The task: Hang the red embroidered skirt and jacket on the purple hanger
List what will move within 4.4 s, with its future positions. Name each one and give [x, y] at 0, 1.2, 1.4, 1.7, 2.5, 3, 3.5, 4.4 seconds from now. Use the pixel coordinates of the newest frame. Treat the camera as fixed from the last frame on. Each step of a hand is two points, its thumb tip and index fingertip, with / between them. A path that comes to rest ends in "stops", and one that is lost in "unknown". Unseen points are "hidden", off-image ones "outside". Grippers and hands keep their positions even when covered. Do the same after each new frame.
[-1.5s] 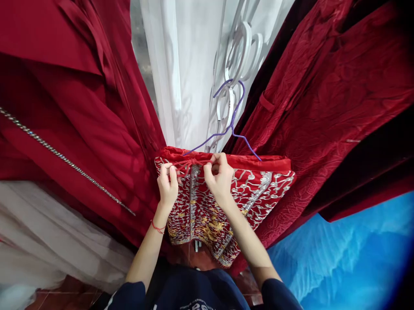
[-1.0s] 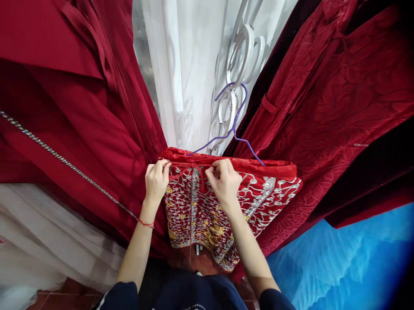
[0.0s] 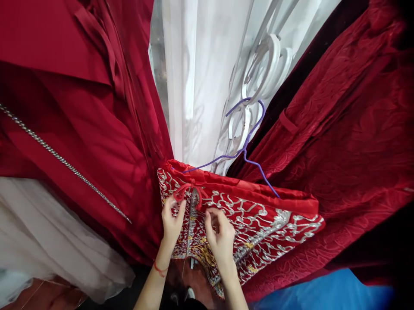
right hand: [208, 214]/[205, 213] outside outside outside unknown

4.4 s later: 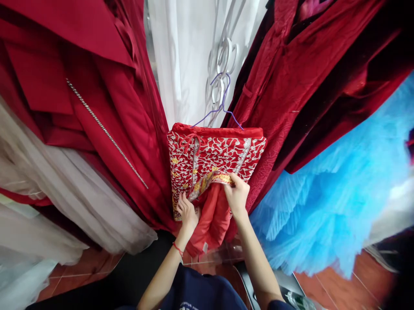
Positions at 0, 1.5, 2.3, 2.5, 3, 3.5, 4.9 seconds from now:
red and gold embroidered jacket: [208, 211] [147, 187] [151, 184] [155, 179] [159, 169] [162, 161] [155, 159]
red embroidered skirt: [213, 159] [213, 159] [202, 163] [206, 163] [203, 166] [211, 169] [211, 169]
left hand: [197, 204]/[184, 193] [109, 158]/[104, 152] [150, 149]/[148, 148] [153, 143]/[151, 143] [180, 126]/[177, 125] [208, 121]/[205, 118] [173, 129]/[167, 128]
right hand: [226, 181]/[222, 181] [180, 166]/[187, 175] [160, 135]/[163, 130] [174, 130]/[181, 130] [233, 109]/[230, 112] [215, 131]/[213, 135] unknown

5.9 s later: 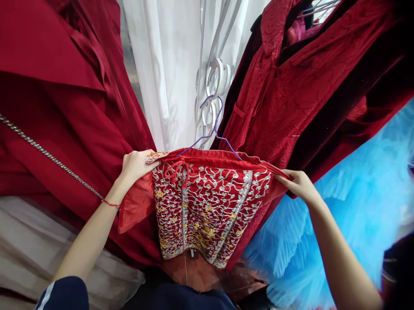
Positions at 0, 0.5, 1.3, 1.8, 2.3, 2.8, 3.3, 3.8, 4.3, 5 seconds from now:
red and gold embroidered jacket: [138, 198] [145, 198] [235, 179] [212, 179] [219, 182] [186, 191] [187, 200] [209, 190] [211, 189] [212, 188]
left hand: [158, 159]/[156, 154] [158, 163]/[153, 159] [164, 187]/[161, 171] [177, 195]/[167, 188] [157, 196]/[156, 201] [161, 231]/[159, 238] [209, 252]/[205, 262] [183, 217]/[183, 212] [192, 215]/[195, 212] [186, 208]/[182, 210]

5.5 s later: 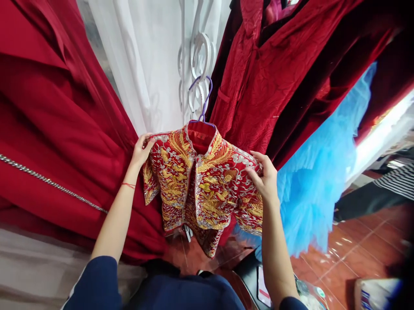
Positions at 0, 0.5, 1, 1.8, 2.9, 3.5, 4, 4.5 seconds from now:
red and gold embroidered jacket: [206, 177] [202, 169] [203, 172] [199, 174] [198, 174] [197, 175] [194, 181] [195, 181]
left hand: [153, 139]/[152, 135] [149, 129]/[144, 140] [157, 147]/[156, 136] unknown
right hand: [246, 164]/[248, 153] [250, 140]/[249, 142] [241, 150]/[239, 141] [244, 158]/[244, 157] [216, 214]/[215, 219] [196, 224]/[198, 224] [205, 245]/[208, 243] [198, 243]/[201, 243]

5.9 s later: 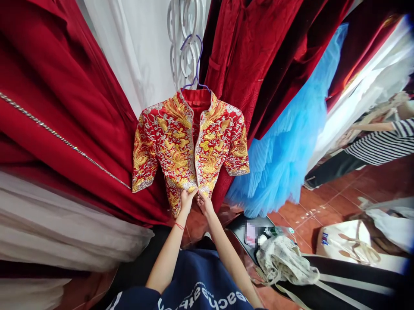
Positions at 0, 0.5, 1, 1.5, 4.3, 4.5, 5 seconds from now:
right hand: [199, 191]/[199, 194] [198, 195]/[198, 196] [200, 192]/[200, 193] [195, 191]/[193, 195] [190, 189]/[191, 192] [191, 188]/[191, 190] [192, 185]/[192, 188]

